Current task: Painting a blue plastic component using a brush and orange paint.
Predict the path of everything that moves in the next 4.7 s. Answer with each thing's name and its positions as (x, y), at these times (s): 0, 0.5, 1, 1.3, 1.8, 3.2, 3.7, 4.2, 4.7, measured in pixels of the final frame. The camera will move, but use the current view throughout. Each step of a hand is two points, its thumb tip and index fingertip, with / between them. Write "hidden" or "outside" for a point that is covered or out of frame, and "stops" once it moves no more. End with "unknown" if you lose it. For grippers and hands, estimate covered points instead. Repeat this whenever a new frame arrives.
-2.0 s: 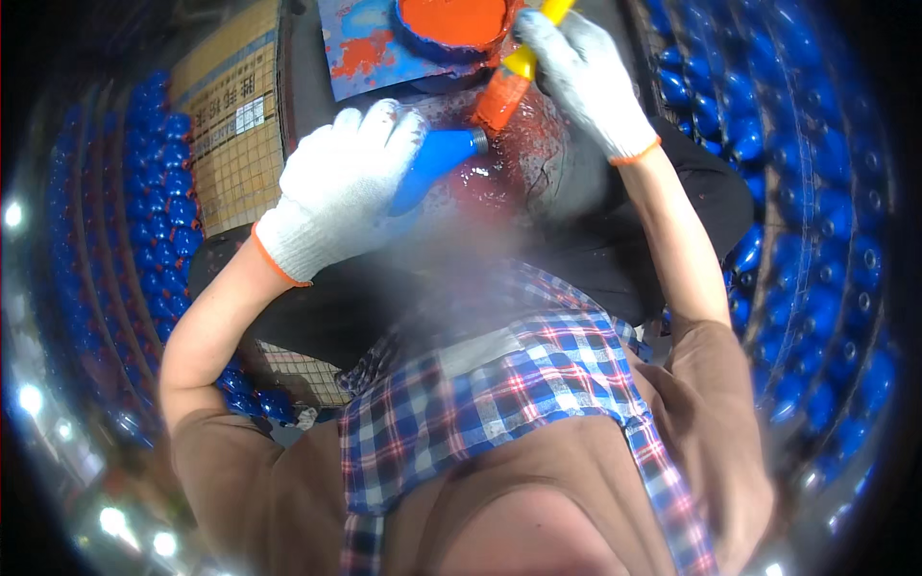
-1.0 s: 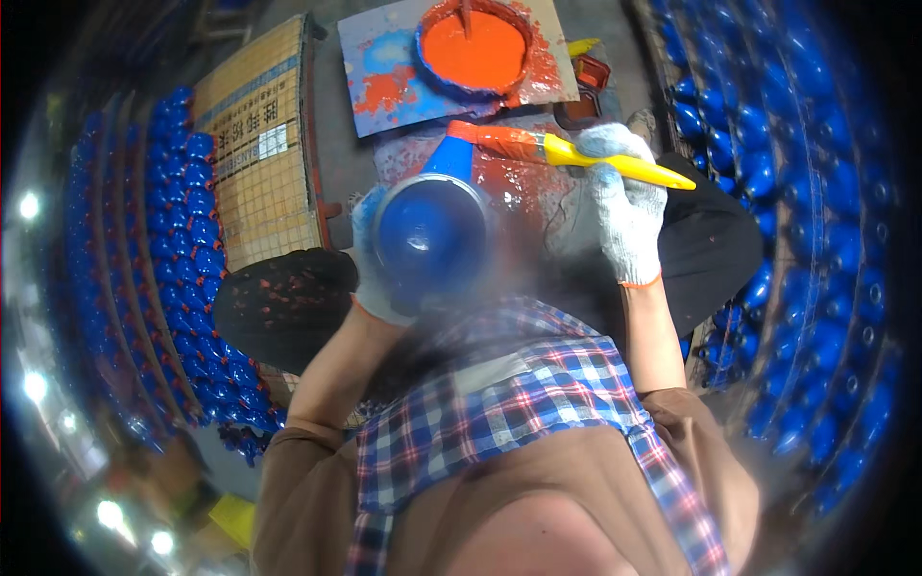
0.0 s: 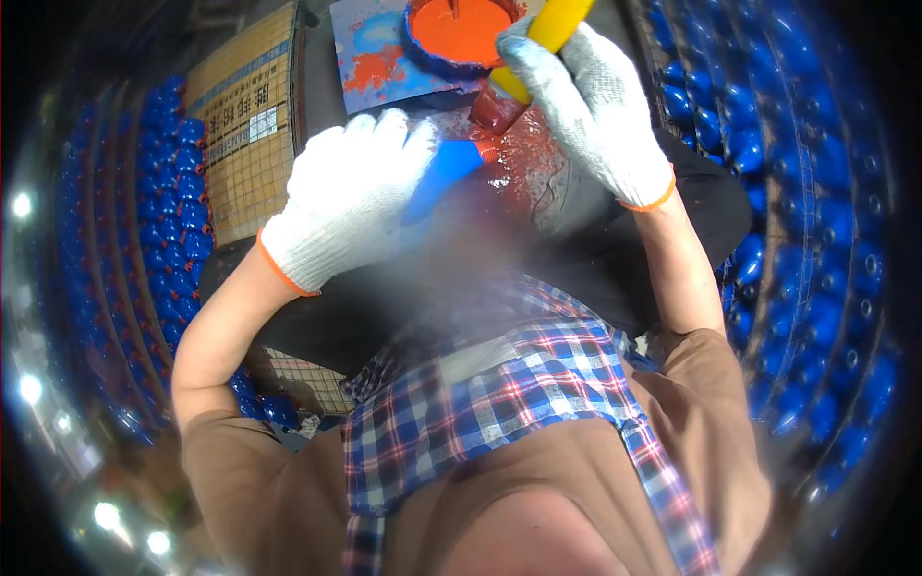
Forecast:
yellow-handled paintbrush: (529, 60) (545, 142) (557, 122) (591, 101) (571, 39) (557, 48) (595, 68) (562, 135) (539, 154)
blue plastic component: (415, 184) (421, 171) (417, 189) (411, 157) (396, 129) (444, 143) (461, 144) (422, 117) (424, 93)
left hand: (413, 205)/(419, 130) (438, 210)/(418, 144) (382, 161)/(464, 162) (339, 141)/(417, 114) (335, 84)/(404, 85) (398, 180)/(438, 180) (424, 170)/(470, 156) (445, 155)/(395, 88) (395, 67)/(442, 74)
right hand: (524, 52)/(520, 45) (516, 146)/(516, 126) (571, 133)/(564, 114) (606, 110)/(604, 86) (572, 31)/(568, 27) (574, 27)/(555, 52) (586, 66)/(588, 46) (551, 156)/(565, 128) (543, 190)/(536, 164)

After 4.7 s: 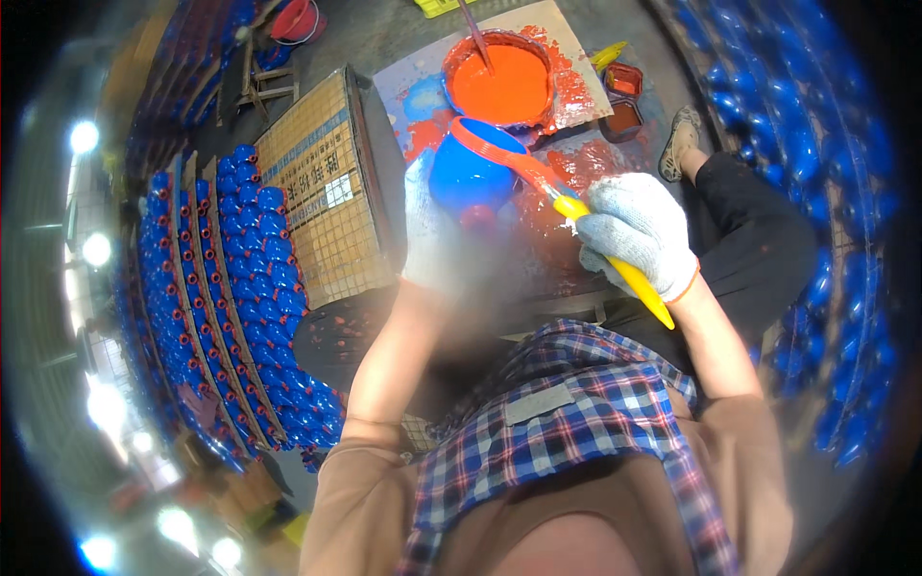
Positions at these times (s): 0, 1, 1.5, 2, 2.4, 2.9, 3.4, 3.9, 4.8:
yellow-handled paintbrush: (583, 220) (543, 129) (578, 160) (614, 146) (642, 146) (585, 145) (502, 126) (514, 113) (392, 148)
blue plastic component: (473, 170) (488, 209) (474, 234) (471, 211) (450, 212) (418, 196) (367, 173) (267, 250) (303, 207)
left hand: (439, 153)/(487, 145) (506, 230)/(482, 185) (473, 221)/(488, 194) (467, 198)/(467, 162) (499, 275)/(419, 148) (347, 184)/(404, 139) (322, 175)/(386, 145) (229, 260)/(263, 221) (309, 199)/(296, 201)
right hand: (593, 254)/(580, 232) (533, 140)/(530, 116) (594, 175)/(589, 153) (624, 167)/(623, 139) (658, 156)/(660, 121) (596, 162)/(600, 123) (516, 145)/(505, 112) (537, 126)/(494, 105) (400, 183)/(381, 174)

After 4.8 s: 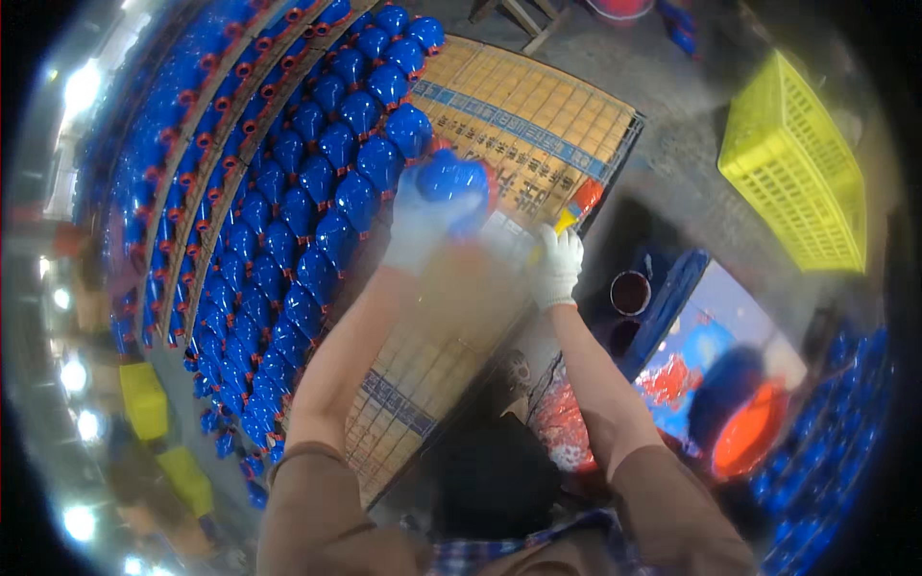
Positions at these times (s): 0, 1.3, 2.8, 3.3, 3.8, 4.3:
blue plastic component: (454, 194) (434, 101) stops
right hand: (538, 250)/(537, 230) (538, 266)/(539, 261) unknown

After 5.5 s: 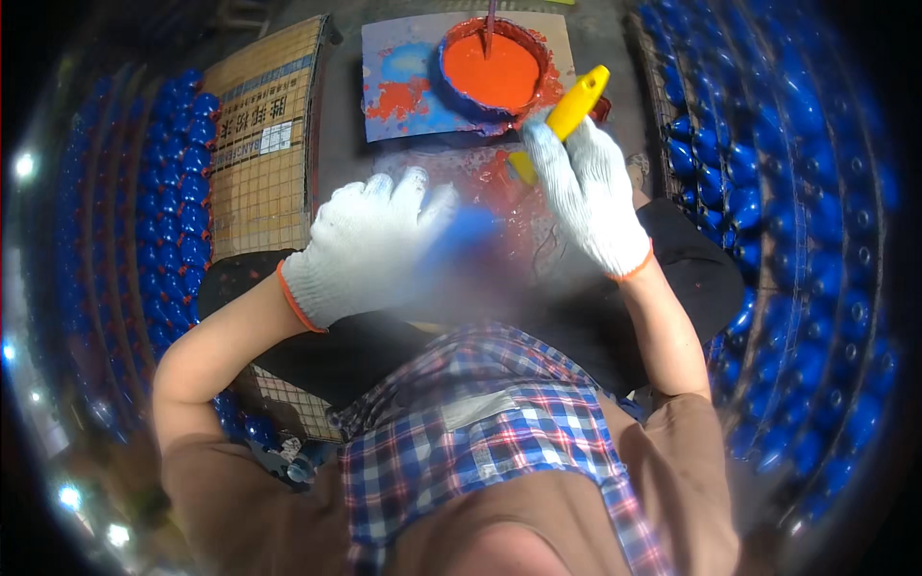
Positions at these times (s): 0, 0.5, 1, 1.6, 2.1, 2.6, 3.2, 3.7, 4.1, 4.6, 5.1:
yellow-handled paintbrush: (545, 144) (570, 219) (555, 191) (632, 214) (620, 206) (588, 223) (635, 202) (586, 107) (542, 86) (598, 112) (573, 102)
blue plastic component: (444, 242) (437, 249) (423, 243) (444, 238) (452, 227) (456, 241) (433, 185) (407, 149) (397, 153) (475, 161) (497, 195)
left hand: (421, 261)/(440, 194) (441, 266)/(433, 208) (433, 238)/(464, 227) (448, 304)/(460, 196) (421, 252)/(454, 182) (440, 250)/(464, 183) (383, 177)/(437, 140) (352, 100)/(426, 114) (369, 113)/(409, 122) (457, 207)/(493, 183) (478, 240)/(515, 247)
right hand: (531, 157)/(532, 135) (556, 226)/(558, 209) (572, 214)/(569, 194) (648, 230)/(659, 202) (633, 196)/(630, 184) (576, 217)/(579, 205) (637, 205)/(643, 188) (594, 98)/(591, 97) (534, 84)/(547, 82) (610, 98)/(597, 105) (573, 92)/(567, 87)

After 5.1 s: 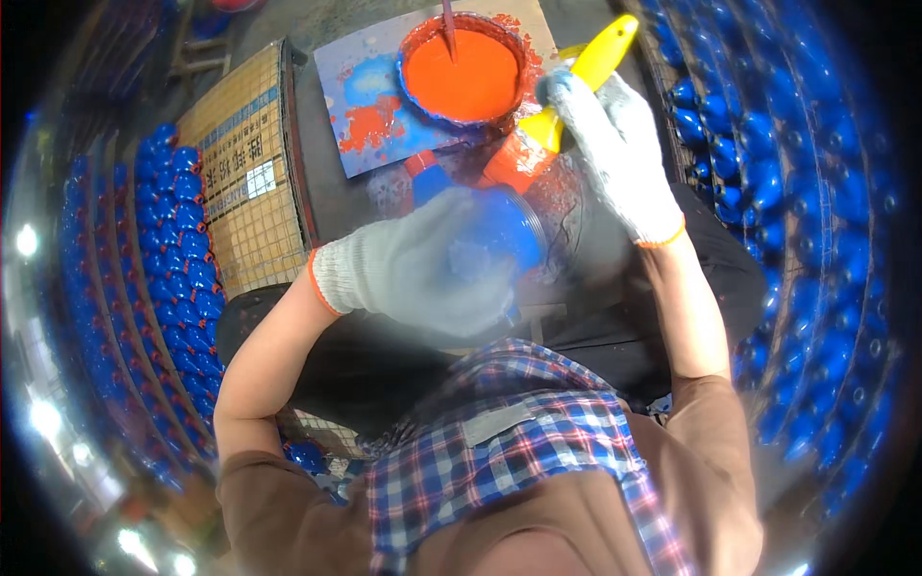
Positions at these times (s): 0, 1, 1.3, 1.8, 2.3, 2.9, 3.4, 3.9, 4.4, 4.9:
yellow-handled paintbrush: (558, 112) (556, 232) (561, 241) (538, 101) (540, 147) (584, 184) (633, 191) (600, 145) (547, 134) (293, 119)
blue plastic component: (487, 235) (444, 191) (415, 177) (457, 239) (458, 230) (420, 246) (417, 278) (265, 236) (153, 283) (260, 382)
left hand: (476, 283)/(513, 296) (422, 153)/(445, 135) (382, 134)/(434, 124) (452, 246)/(448, 177) (462, 247)/(447, 177) (445, 217)/(513, 211) (463, 344)/(431, 162) (316, 280)/(240, 140) (133, 303)/(147, 254) (249, 394)/(256, 351)
right hand: (555, 102)/(547, 92) (537, 272)/(544, 257) (554, 272)/(562, 274) (531, 66)/(531, 88) (532, 162)/(525, 142) (593, 202)/(591, 177) (647, 215)/(651, 186) (611, 170)/(613, 144) (516, 140)/(517, 99) (287, 139)/(280, 107)

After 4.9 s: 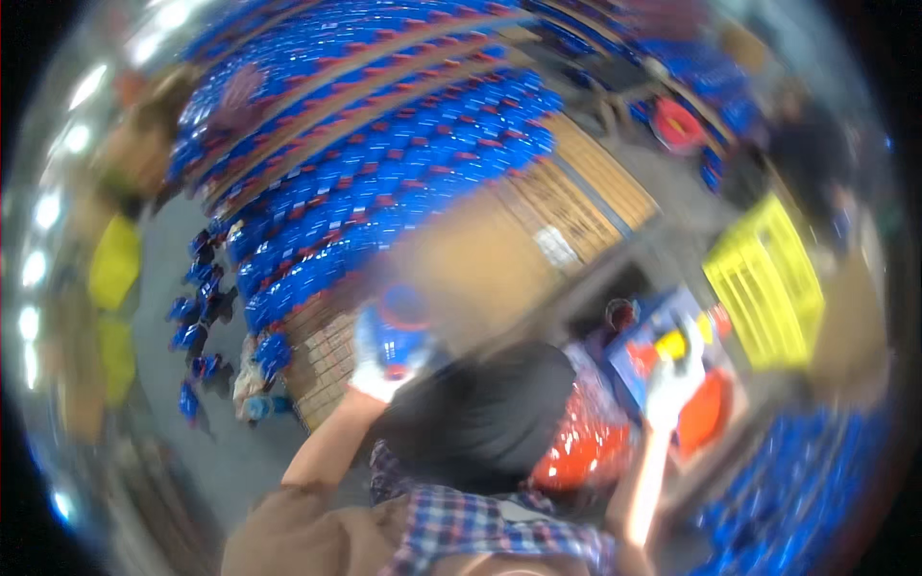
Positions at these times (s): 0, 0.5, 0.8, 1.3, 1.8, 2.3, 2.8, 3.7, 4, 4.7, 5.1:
yellow-handled paintbrush: (677, 343) (625, 264) (608, 263) (605, 268) (606, 270) (612, 257) (733, 343) hidden hidden hidden (676, 529)
blue plastic component: (399, 328) (472, 297) (533, 223) (574, 141) (561, 136) (572, 136) hidden hidden hidden hidden hidden
blue plastic component: hidden hidden hidden hidden hidden hidden hidden hidden hidden (681, 575) (596, 505)
left hand: (362, 302)/(413, 303) (449, 294)/(462, 293) (533, 238)/(518, 217) (580, 156)/(566, 128) (569, 144)/(550, 124) (505, 319)/(505, 304) (485, 314)/(480, 308) (488, 324)/(481, 305) (486, 301)/(482, 293) (696, 535)/(721, 510) (605, 495)/(605, 470)
right hand: (667, 346)/(679, 322) (600, 275)/(609, 259) (582, 272)/(592, 258) (582, 278)/(588, 260) (581, 280)/(589, 261) (587, 269)/(594, 255) (710, 355)/(716, 354) unknown

